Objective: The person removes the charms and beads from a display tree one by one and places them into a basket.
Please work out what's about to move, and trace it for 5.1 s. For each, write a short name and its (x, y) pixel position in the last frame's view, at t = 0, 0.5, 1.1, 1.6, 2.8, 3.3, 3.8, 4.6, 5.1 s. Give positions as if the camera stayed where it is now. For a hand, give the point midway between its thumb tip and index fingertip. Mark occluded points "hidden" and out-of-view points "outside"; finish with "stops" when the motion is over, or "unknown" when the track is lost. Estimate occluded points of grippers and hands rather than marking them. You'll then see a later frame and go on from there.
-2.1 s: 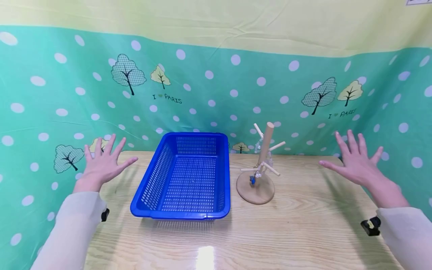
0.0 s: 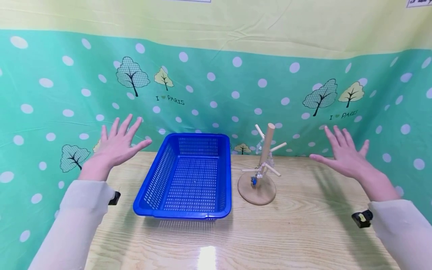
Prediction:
right hand: (319, 141) (311, 141) (299, 143) (291, 144) (284, 148) stops

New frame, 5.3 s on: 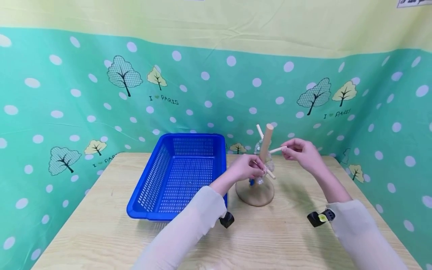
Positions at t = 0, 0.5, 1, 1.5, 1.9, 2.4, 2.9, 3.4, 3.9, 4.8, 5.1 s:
pale pink bead bracelet with charm: (263, 175) (267, 179) (271, 184) (272, 180) (269, 176) (261, 168) (253, 157) (242, 148) (231, 141) (217, 143) (215, 148)
left hand: (262, 173) (266, 178) (269, 180) (268, 175) (265, 171) (259, 162) (249, 151) (236, 140) (224, 133) (211, 135) (208, 141)

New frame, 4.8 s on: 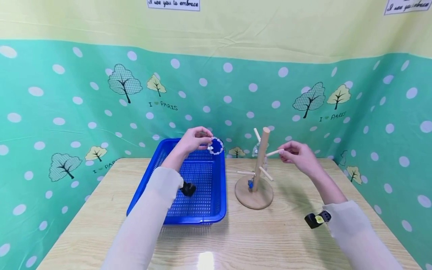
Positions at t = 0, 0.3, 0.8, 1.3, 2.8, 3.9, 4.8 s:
pale pink bead bracelet with charm: (215, 146) (213, 151) (209, 167) (207, 171) hidden hidden (205, 170)
pale green bead bracelet: (255, 151) (255, 151) (255, 151) (255, 151) (255, 152) (254, 137) (225, 136)
left hand: (209, 138) (207, 144) (205, 161) (200, 165) (253, 149) (251, 130) (220, 130)

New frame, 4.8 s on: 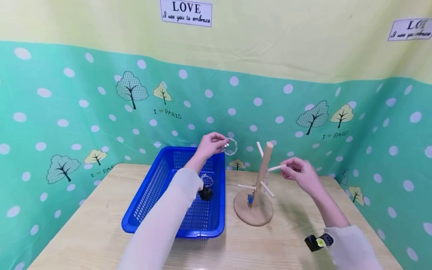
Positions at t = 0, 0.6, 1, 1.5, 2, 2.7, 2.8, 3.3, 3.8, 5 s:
pale green bead bracelet: (229, 146) (205, 166) (194, 177) (193, 181) stops
left hand: (224, 140) (199, 160) (188, 173) (185, 177) (190, 166) (218, 157) (221, 157) (241, 169) (250, 183) (244, 186)

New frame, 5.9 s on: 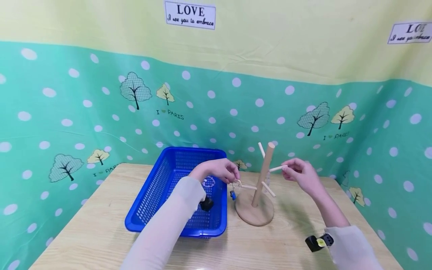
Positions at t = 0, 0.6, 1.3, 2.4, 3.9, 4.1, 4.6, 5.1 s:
wooden display tree: (261, 185) (261, 186) (261, 184) (261, 185) (265, 187) (264, 190) (263, 192) (267, 192)
key ring with blue charm: (234, 191) (213, 166) (185, 181) stops
clear lilac bead bracelet: (268, 179) (268, 179) (268, 179) (268, 179) (269, 186) (268, 189) (266, 192) (271, 192)
left hand: (233, 182) (211, 159) (182, 174) (177, 171) (252, 173) (261, 178) (265, 184) (270, 188)
right hand: (282, 168) (282, 168) (282, 167) (282, 168) (290, 181) (289, 186) (283, 188) (282, 154)

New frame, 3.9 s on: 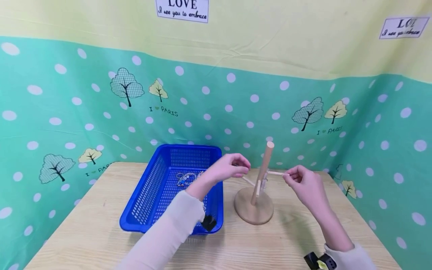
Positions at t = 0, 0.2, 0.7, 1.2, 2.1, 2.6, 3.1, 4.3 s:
wooden display tree: (260, 184) (260, 186) (258, 188) (262, 189) (267, 188) stops
clear lilac bead bracelet: (264, 182) (264, 185) (262, 188) (267, 189) (270, 190) (271, 191) (277, 199) (204, 178)
left hand: (247, 170) (256, 174) (260, 181) (265, 184) (269, 183) (271, 183) (279, 188) (204, 171)
right hand: (285, 177) (284, 182) (278, 184) (277, 150) (287, 156) (288, 157) (287, 157) (300, 154)

